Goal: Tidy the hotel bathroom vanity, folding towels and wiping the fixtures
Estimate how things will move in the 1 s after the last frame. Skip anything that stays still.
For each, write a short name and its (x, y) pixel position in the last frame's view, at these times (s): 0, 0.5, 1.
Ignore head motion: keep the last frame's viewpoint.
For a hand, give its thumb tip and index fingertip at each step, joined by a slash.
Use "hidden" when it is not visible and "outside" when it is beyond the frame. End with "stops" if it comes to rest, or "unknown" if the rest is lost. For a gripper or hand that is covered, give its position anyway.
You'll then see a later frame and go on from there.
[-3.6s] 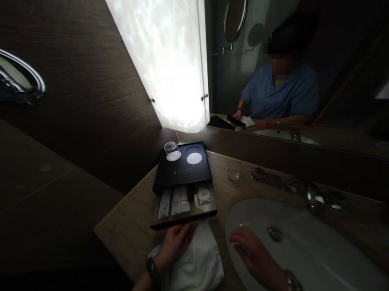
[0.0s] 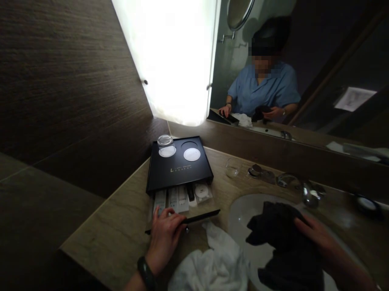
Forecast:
black amenity box drawer: (182, 205) (181, 191) hidden
dark cleaning cloth: (286, 245) (219, 175) (178, 182)
left hand: (184, 223)/(187, 221) (171, 186)/(163, 171) unknown
right hand: (290, 217)/(276, 212) (225, 164)/(223, 154) (171, 187)/(161, 181)

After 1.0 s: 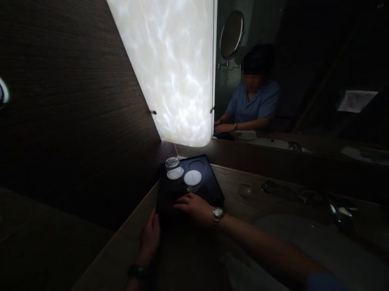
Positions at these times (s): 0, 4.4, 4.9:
right hand: (183, 214)/(173, 207) (281, 225)/(289, 227) unknown

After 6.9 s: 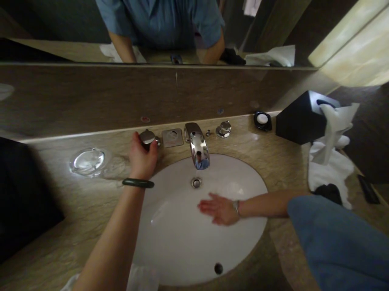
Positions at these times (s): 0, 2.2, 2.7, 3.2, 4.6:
dark cleaning cloth: (328, 194) outside hidden hidden hidden
small white hand towel: (329, 171) (329, 171) (330, 170) outside (306, 200)
chrome tap knob: (147, 139) hidden hidden (176, 141) (176, 141)
right hand: (206, 224)/(194, 212) outside (309, 191)/(309, 180) outside (312, 169)/(306, 160)

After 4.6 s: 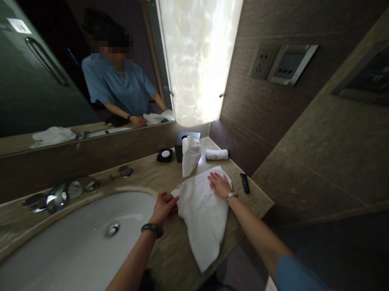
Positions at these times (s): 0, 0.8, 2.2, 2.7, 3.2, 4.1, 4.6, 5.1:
small white hand towel: (204, 212) (203, 215) (204, 221) (204, 219) (204, 212) (205, 189) (205, 180) (209, 172)
left hand: (177, 195)/(168, 192) (189, 193)/(187, 186) (179, 193)/(177, 189) (201, 211)/(203, 200) (192, 217)/(198, 219) (196, 193)/(195, 195) (200, 179)/(200, 180) unknown
right hand: (211, 182)/(208, 176) (211, 201)/(207, 197) (204, 198)/(203, 196) (218, 200)/(216, 196) (217, 214)/(210, 209) (215, 193)/(213, 191) (208, 180)/(206, 180) (215, 175)/(209, 169)

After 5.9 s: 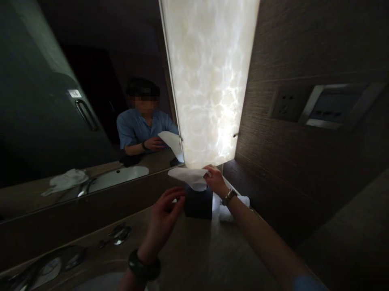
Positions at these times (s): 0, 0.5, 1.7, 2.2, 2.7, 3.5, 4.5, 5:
white paper tissue: (190, 177) (196, 154) outside outside outside (194, 184) (201, 186) (201, 186)
small black tube: (286, 257) (286, 257) (286, 257) (286, 257) (286, 257) hidden (282, 249) outside
left hand: (184, 198)/(185, 196) (196, 186)/(195, 181) outside outside outside (188, 195)/(189, 182) (207, 245)/(203, 234) outside
right hand: (202, 174)/(199, 175) (209, 150)/(211, 154) outside outside outside (197, 192)/(194, 191) (281, 264)/(273, 250) outside

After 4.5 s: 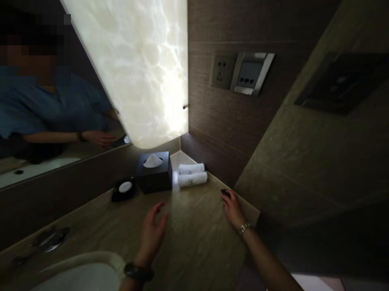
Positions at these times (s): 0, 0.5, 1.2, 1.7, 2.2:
small black tube: (226, 193) (161, 276) hidden hidden hidden
left hand: (166, 211)/(162, 205) outside/(160, 272) unknown
right hand: (224, 202)/(220, 196) (160, 271)/(152, 258) unknown

